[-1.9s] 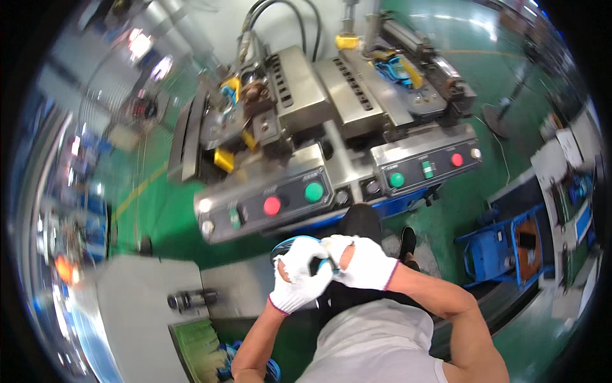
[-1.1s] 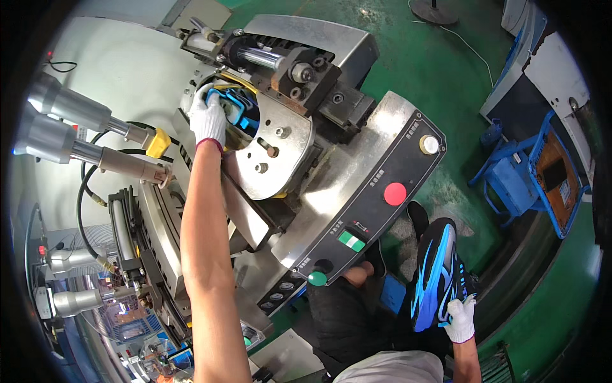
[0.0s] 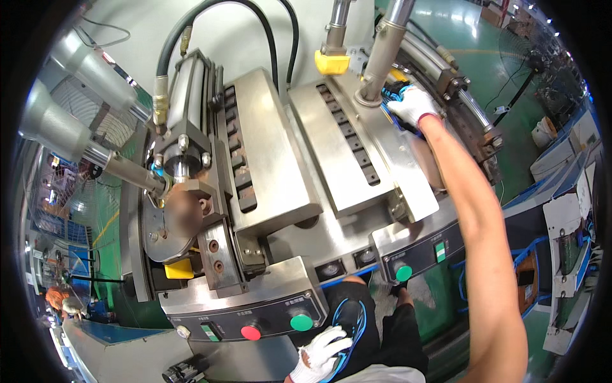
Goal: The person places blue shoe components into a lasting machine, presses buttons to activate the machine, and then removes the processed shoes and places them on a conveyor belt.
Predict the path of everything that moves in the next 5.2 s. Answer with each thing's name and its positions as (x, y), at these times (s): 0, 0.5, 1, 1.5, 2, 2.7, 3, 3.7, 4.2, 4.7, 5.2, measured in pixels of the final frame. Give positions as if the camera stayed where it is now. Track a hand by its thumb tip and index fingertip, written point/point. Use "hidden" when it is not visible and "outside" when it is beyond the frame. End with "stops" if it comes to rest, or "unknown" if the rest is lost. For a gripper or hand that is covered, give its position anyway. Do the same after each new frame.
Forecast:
blue and black sneaker: (400, 101) (409, 83) stops
blue and black sneaker: (344, 330) (344, 334) (378, 333) (555, 317) (582, 286) hidden hidden hidden hidden hidden hidden
blue and black sneaker: (157, 170) (157, 170) (157, 170) (157, 170) (157, 170) (157, 170) (157, 170) (157, 170) (203, 191) (147, 213) (222, 380)
blue and black sneaker: hidden hidden hidden hidden hidden outside outside (327, 361) (378, 343) (375, 315) (180, 219)
left hand: (338, 354)/(349, 342) (333, 346)/(343, 336) (371, 331)/(380, 322) outside (392, 359)/(398, 350) outside outside (208, 361)/(183, 352) (211, 184)/(183, 170) (139, 211)/(118, 200) (244, 376)/(225, 373)
right hand: (386, 103)/(397, 98) (372, 253)/(386, 204) (402, 348)/(432, 309) (545, 325)/(551, 324) (577, 285)/(575, 299) (401, 313)/(403, 291) (335, 357)/(322, 338) (343, 381)/(335, 351) (390, 359)/(392, 354) (387, 345)/(399, 345) (179, 212)/(183, 199)

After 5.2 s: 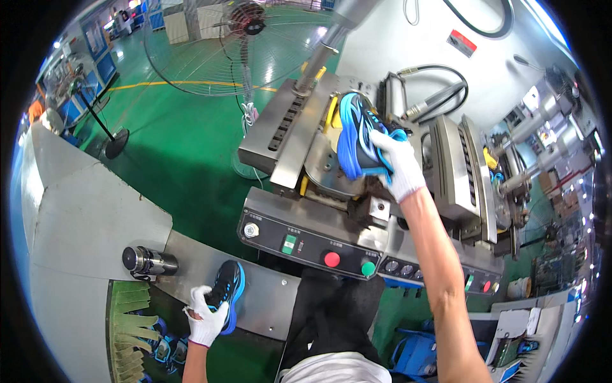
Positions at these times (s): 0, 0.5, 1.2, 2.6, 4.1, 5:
blue and black sneaker: (496, 176) (496, 176) (496, 176) hidden hidden (486, 206)
blue and black sneaker: (366, 139) (353, 134) (375, 118) stops
blue and black sneaker: hidden hidden hidden hidden (298, 351) (433, 342)
left hand: (225, 306)/(208, 291) (232, 313)/(224, 302) (224, 306)/(216, 294) (354, 339)/(354, 330) (297, 348)/(286, 340) (478, 190)/(478, 173)
right hand: (371, 135)/(374, 130) (349, 128)/(353, 126) (337, 273)/(353, 247) (506, 351)/(513, 357) (346, 364)/(350, 334) (412, 364)/(410, 355)

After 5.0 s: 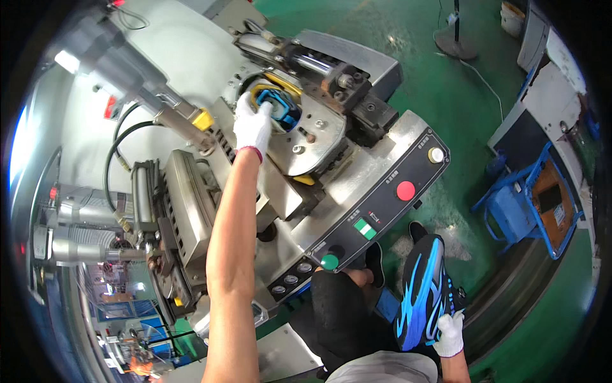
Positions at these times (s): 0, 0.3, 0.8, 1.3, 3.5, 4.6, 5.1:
blue and black sneaker: (275, 108) (277, 107) (285, 307) (322, 323) hidden hidden hidden
blue and black sneaker: (427, 292) (435, 284) (378, 166) (271, 101) hidden hidden (229, 84)
blue and black sneaker: outside outside outside outside outside (300, 372) (329, 330)
left hand: (266, 103)/(249, 92) (253, 88)/(248, 83) (302, 314)/(306, 307) (326, 347)/(330, 341) (289, 357)/(290, 353) outside (181, 295)/(164, 285)
right hand: (438, 320)/(442, 298) (434, 333)/(447, 323) (417, 183)/(419, 171) (267, 103)/(282, 88) unknown

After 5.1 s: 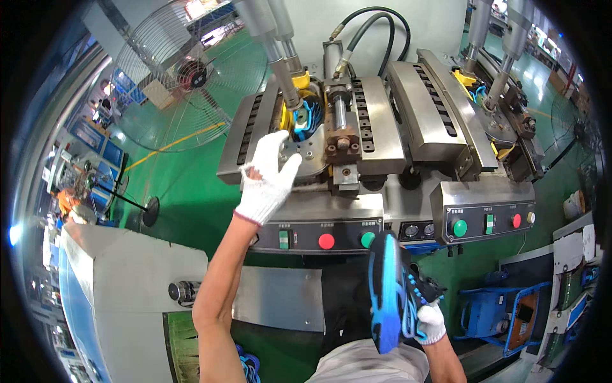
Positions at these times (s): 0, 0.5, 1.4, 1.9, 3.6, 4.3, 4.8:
blue and black sneaker: (306, 117) (298, 130) (269, 308) (267, 303) (379, 291) (579, 285) hidden
blue and black sneaker: (397, 292) (425, 281) (301, 118) (303, 122) (297, 91) stops
left hand: (298, 160)/(284, 134) (305, 119)/(281, 112) (282, 327)/(266, 320) (280, 328)/(265, 319) (366, 308)/(357, 284) (460, 342)/(476, 319) (299, 306)/(295, 304)
right hand: (419, 315)/(399, 283) (437, 313)/(423, 282) (304, 107)/(307, 103) (305, 110)/(313, 107) (384, 333)/(413, 289) (578, 279)/(578, 288) (547, 297)/(556, 298)

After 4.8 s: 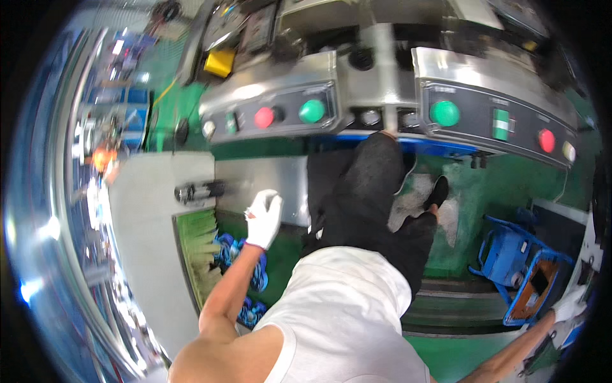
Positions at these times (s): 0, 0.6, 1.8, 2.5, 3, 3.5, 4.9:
blue and black sneaker: hidden hidden hidden outside (483, 108) (359, 160) (522, 363)
blue and black sneaker: hidden (277, 328) (412, 186) (473, 224) (551, 133) (476, 4) outside
left hand: (278, 199)/(276, 197) (282, 334)/(276, 344) (406, 250)/(449, 220) outside (416, 107)/(448, 101) (336, 195)/(356, 187) outside
right hand: (566, 282)/(572, 291) (450, 182)/(463, 162) (401, 227)/(421, 192) (449, 259)/(456, 248) (541, 162)/(549, 159) outside (491, 354)/(508, 349)

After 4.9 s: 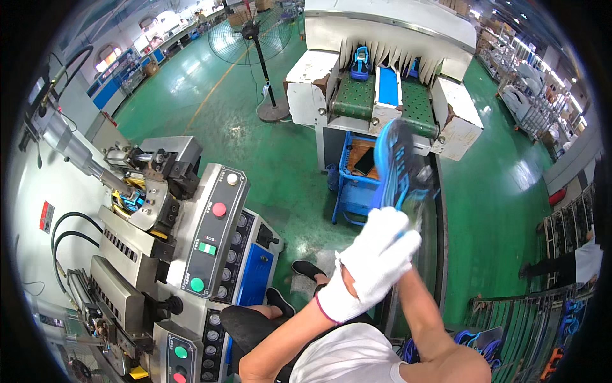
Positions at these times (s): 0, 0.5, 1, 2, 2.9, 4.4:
blue and black sneaker: (103, 330) (103, 330) (103, 330) (103, 330) (127, 338) outside
blue and black sneaker: hidden hidden outside outside (282, 310) (287, 326)
left hand: (399, 264)/(415, 237) (290, 333)/(284, 325) outside outside (115, 330)/(105, 336) (111, 320)/(114, 318)
right hand: (392, 222)/(400, 195) (423, 103)/(431, 99) (349, 209)/(351, 205) outside (256, 333)/(249, 313) (232, 327)/(235, 312)

